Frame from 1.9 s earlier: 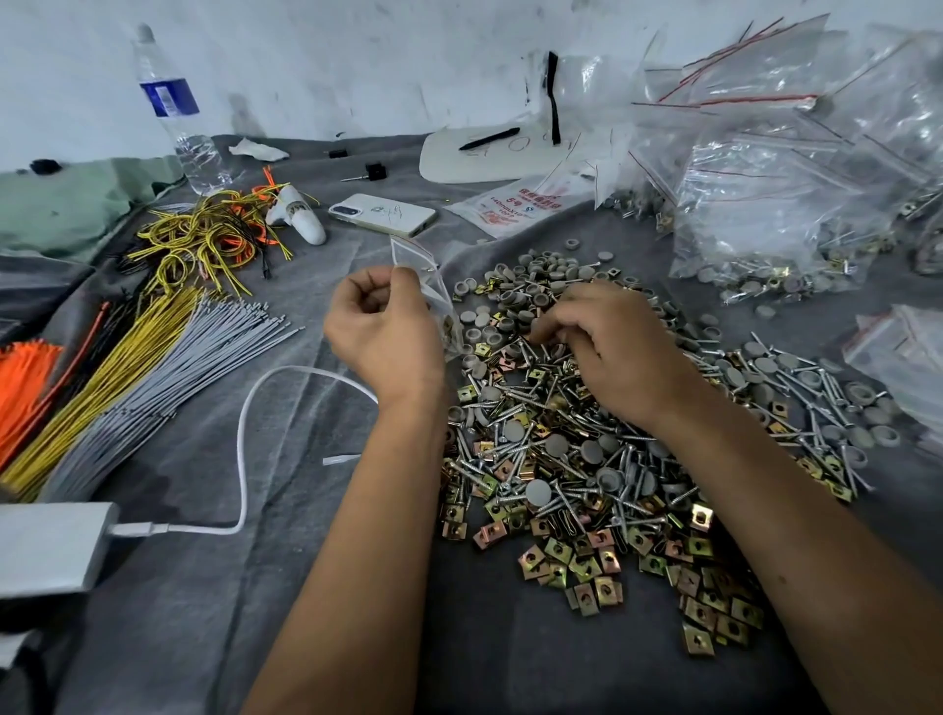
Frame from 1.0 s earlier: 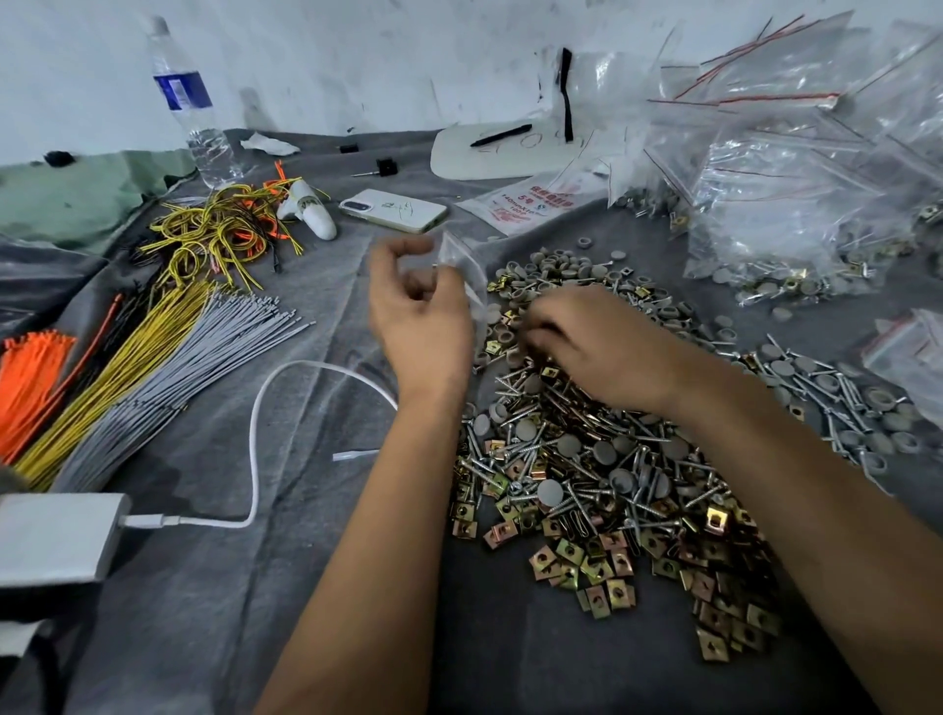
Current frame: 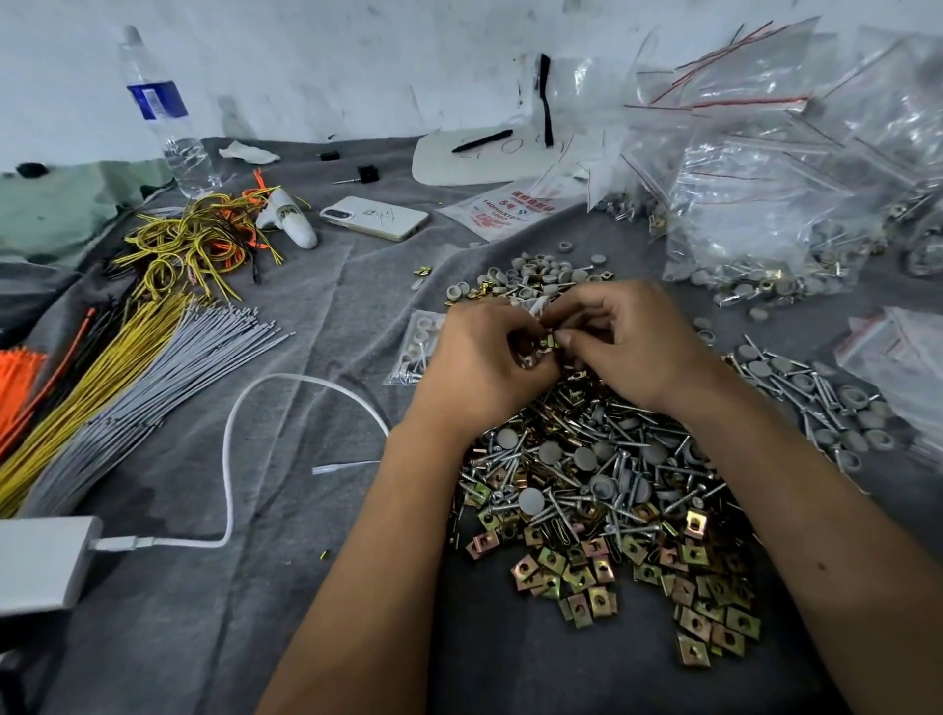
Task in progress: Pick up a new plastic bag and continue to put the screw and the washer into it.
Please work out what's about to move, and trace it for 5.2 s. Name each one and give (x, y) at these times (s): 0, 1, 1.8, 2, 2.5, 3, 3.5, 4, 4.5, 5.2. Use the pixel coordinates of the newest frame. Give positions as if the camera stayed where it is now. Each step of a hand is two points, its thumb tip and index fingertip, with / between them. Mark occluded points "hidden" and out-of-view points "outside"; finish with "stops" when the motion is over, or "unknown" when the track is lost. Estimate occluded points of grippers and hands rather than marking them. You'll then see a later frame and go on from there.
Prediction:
clear zip bag with hardware: (421, 345) (427, 343) (502, 312) (506, 309) (524, 332) (522, 318) (467, 290) (455, 285) (457, 288) (510, 314)
left hand: (543, 357)/(535, 351) (540, 346)/(545, 348) (501, 317)/(504, 329) (509, 301)/(503, 331) (514, 324)/(525, 341) (504, 305)/(503, 333) (454, 293)/(458, 315) (442, 290)/(440, 315) (447, 292)/(441, 317) (496, 307)/(501, 328)
right hand: (558, 336)/(537, 320) (602, 315)/(577, 309) (598, 353)/(633, 360) (590, 346)/(615, 358) (551, 293)/(542, 308) (565, 320)/(576, 335) (562, 330)/(561, 317) (519, 374)/(509, 363) (525, 352)/(518, 341) (533, 283)/(525, 289)

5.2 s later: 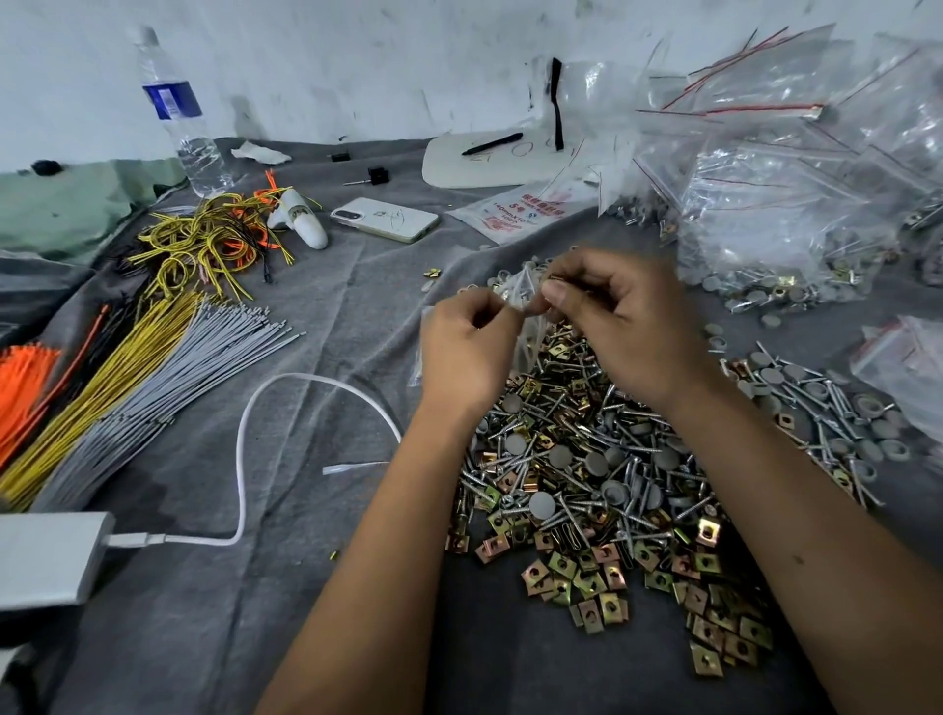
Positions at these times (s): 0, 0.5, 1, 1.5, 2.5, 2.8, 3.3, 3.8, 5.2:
clear zip bag with hardware: (522, 317) (515, 326) (490, 301) (414, 265) (495, 310) (462, 300) (480, 304) (511, 313) (578, 281)
left hand: (508, 310)/(512, 331) (500, 306)/(502, 328) (450, 289)/(457, 318) (368, 255)/(386, 287) (466, 290)/(468, 320) (433, 286)/(439, 319) (454, 289)/(456, 321) (488, 292)/(483, 329) (559, 382)/(556, 332)
right hand: (547, 287)/(538, 292) (542, 300)/(534, 307) (544, 293)/(552, 273) (504, 378)/(488, 362) (538, 296)/(540, 286) (510, 378)/(501, 361) (534, 314)/(532, 325) (539, 296)/(530, 285) (640, 227)/(626, 217)

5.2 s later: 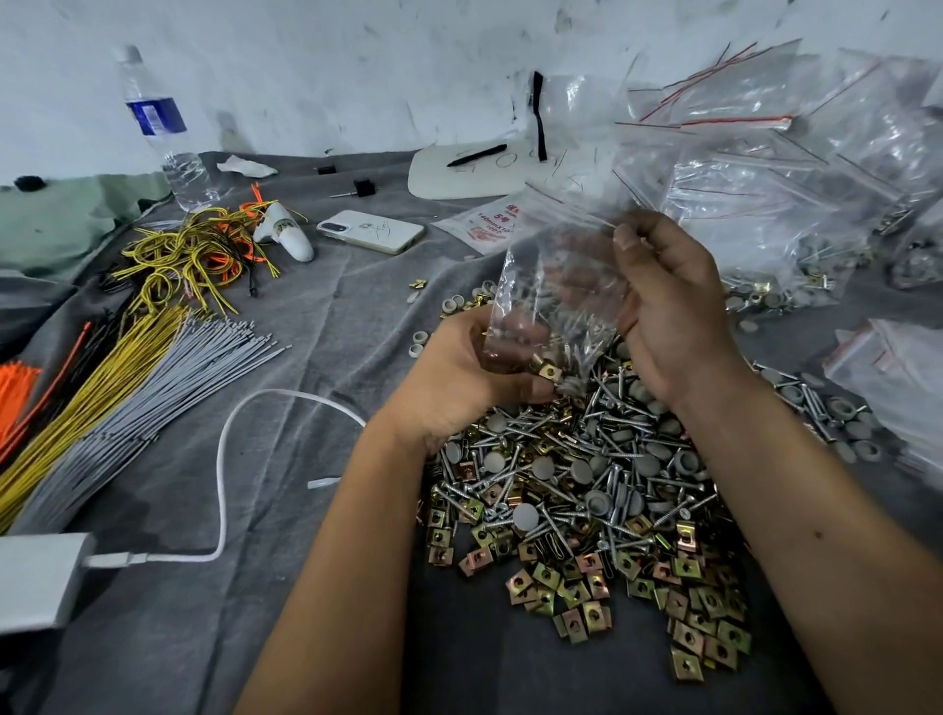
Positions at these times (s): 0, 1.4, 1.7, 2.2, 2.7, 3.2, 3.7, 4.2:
clear zip bag with hardware: (557, 292) (527, 329) (533, 360) (533, 360) (534, 363) (532, 357) (531, 339) (739, 198)
left hand: (542, 391)/(537, 342) (492, 290)/(486, 290) (526, 315)/(515, 307) (514, 322)/(510, 318) (514, 327)/(508, 330) (494, 319)/(489, 320) (481, 303)/(486, 303) (723, 127)/(686, 100)
right hand: (616, 238)/(602, 229) (563, 277)/(567, 261) (534, 314)/(535, 303) (540, 308)/(538, 302) (538, 316)/(539, 307) (557, 300)/(556, 286) (567, 288)/(566, 275) (772, 116)/(763, 123)

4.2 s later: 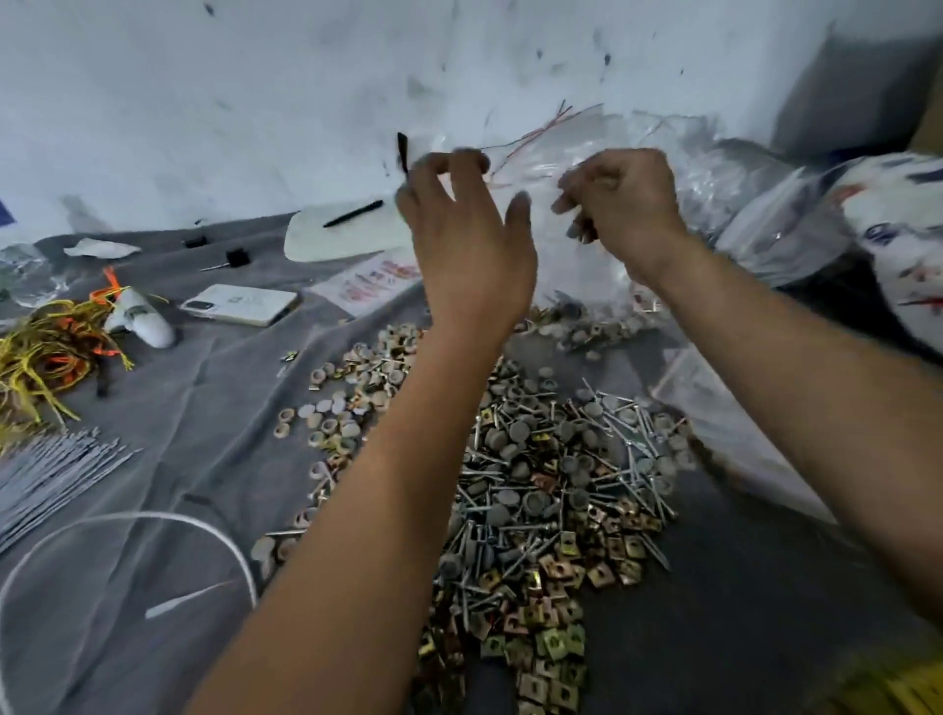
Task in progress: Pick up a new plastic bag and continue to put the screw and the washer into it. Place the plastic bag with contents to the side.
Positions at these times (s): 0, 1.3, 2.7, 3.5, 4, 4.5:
clear zip bag with hardware: (557, 251) (584, 284) stops
clear zip bag: hidden hidden (372, 338) (403, 408) (402, 415) (400, 393)
left hand: (514, 201)/(483, 178) (558, 256)/(541, 265) (322, 392)/(330, 367) (376, 411)/(397, 398) (373, 384)/(377, 380) (365, 388)/(371, 385)
right hand: (565, 182)/(562, 187) (663, 263)/(708, 220) (425, 376)/(441, 363) (463, 378)/(453, 367) (412, 413)/(394, 390) (449, 354)/(443, 337)

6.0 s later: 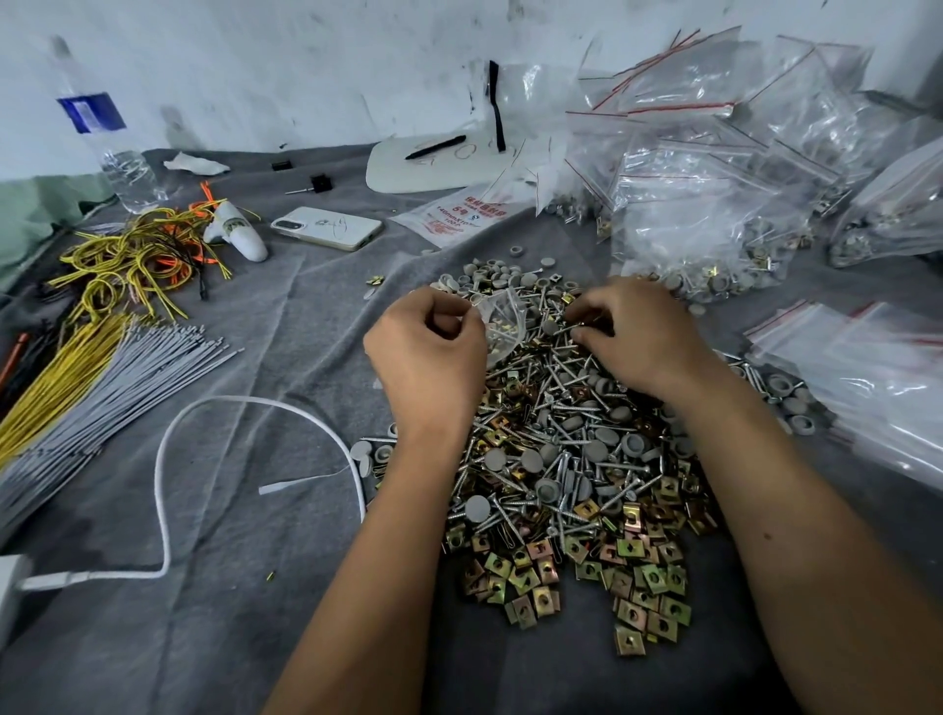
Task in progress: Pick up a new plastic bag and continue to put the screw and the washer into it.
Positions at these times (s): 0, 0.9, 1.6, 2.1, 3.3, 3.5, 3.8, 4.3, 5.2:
left hand: (471, 314)/(483, 315) (475, 311)/(483, 314) (472, 313)/(480, 316) (472, 311)/(481, 313) (457, 309)/(466, 309) (466, 309)/(474, 310) (458, 307)/(467, 308) (453, 309)/(462, 307) (464, 318)/(474, 320)
right hand: (572, 329)/(566, 312) (528, 311)/(527, 287) (552, 313)/(551, 296) (507, 323)/(508, 302) (524, 326)/(523, 311) (507, 314)/(502, 292) (528, 312)/(527, 296) (522, 329)/(522, 323) (530, 305)/(523, 284)

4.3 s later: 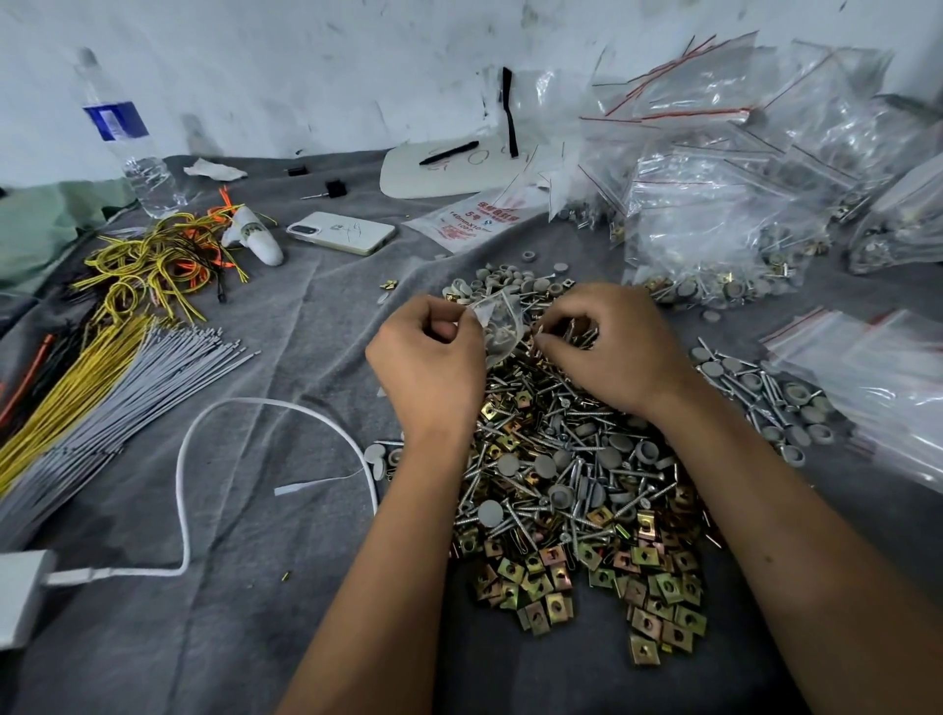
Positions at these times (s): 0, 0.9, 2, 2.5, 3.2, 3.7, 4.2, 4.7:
clear zip bag: (498, 327) (506, 332) (380, 282) (369, 373) (505, 341) (509, 353) (515, 339) (511, 336)
left hand: (467, 314)/(476, 312) (477, 322)/(488, 325) (332, 226)/(347, 220) (449, 323)/(466, 328) (473, 317)/(484, 323) (482, 321)/(490, 327) stops
right hand: (535, 335)/(536, 329) (543, 311)/(537, 290) (532, 361)/(537, 346) (540, 352)/(547, 347) (526, 326)/(528, 316) (515, 352)/(518, 328) (535, 356)/(569, 339) (556, 321)/(554, 313)

